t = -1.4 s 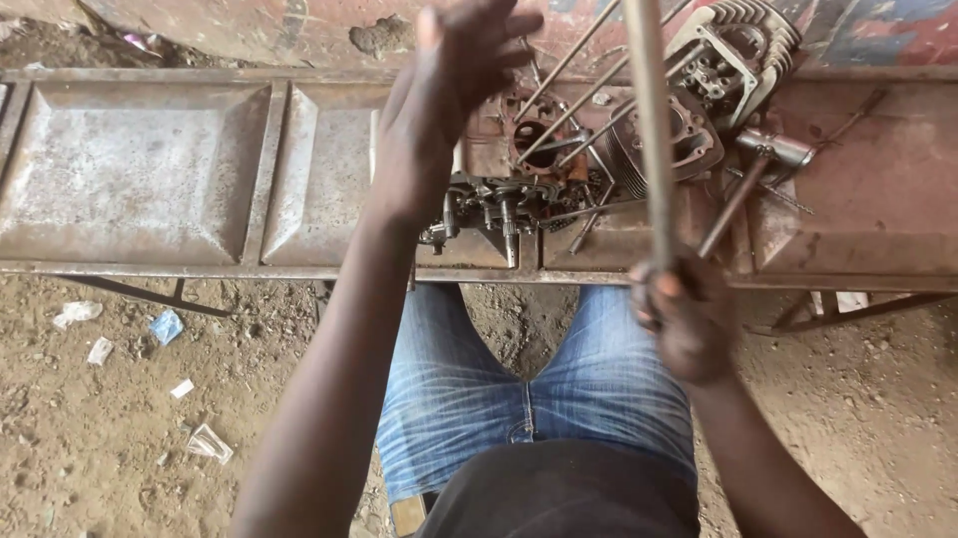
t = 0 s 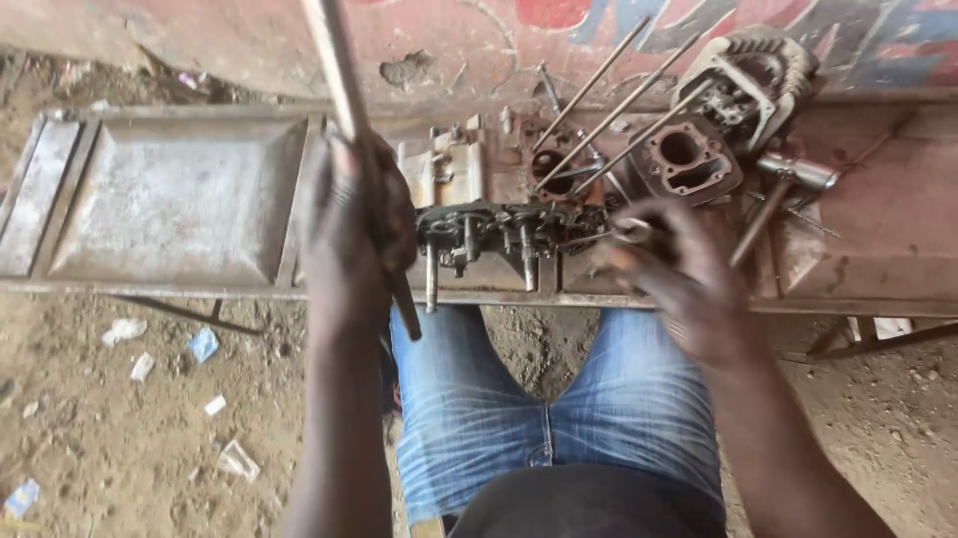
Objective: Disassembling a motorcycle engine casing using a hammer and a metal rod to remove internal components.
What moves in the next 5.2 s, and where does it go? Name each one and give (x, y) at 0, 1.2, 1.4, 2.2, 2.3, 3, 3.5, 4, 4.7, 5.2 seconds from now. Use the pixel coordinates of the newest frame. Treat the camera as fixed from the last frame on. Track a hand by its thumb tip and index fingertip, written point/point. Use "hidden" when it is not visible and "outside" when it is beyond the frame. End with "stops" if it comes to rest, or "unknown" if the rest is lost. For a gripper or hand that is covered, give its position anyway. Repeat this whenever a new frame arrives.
L-shaped metal rod: (352, 127) (445, 291) (453, 299) (320, 258) (325, 255) (592, 196) (565, 163) (539, 185) (561, 164) (525, 190)
left hand: (329, 147)/(381, 172) (416, 321)/(469, 334) (426, 325)/(478, 344) (268, 178)/(322, 110) (248, 162)/(298, 82) (460, 82)/(492, 95) (401, 72)/(494, 85) (391, 72)/(493, 77) (390, 74)/(470, 63) (385, 72)/(476, 65)
right hand: (615, 261)/(612, 233) (585, 253)/(555, 220) (590, 254)/(560, 229) (518, 96)/(491, 47) (502, 250)/(480, 201) (627, 284)/(616, 223) (594, 258)/(592, 191) (574, 262)/(573, 196) (587, 252)/(584, 184) (568, 270)/(560, 201)

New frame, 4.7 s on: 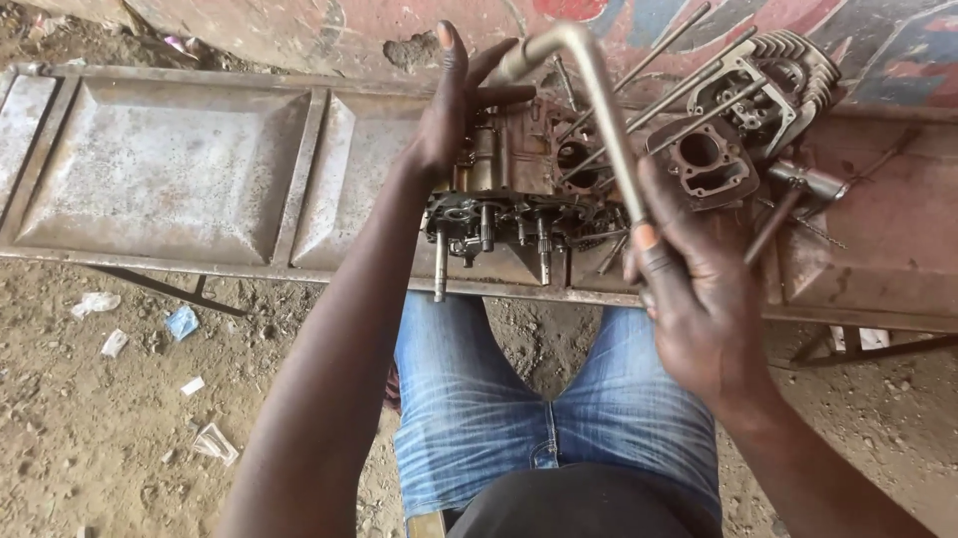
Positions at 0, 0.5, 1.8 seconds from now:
L-shaped metal rod: (618, 149) (573, 176) (583, 203)
right hand: (637, 244)/(642, 173) (611, 261)/(609, 190) (622, 277)/(622, 205)

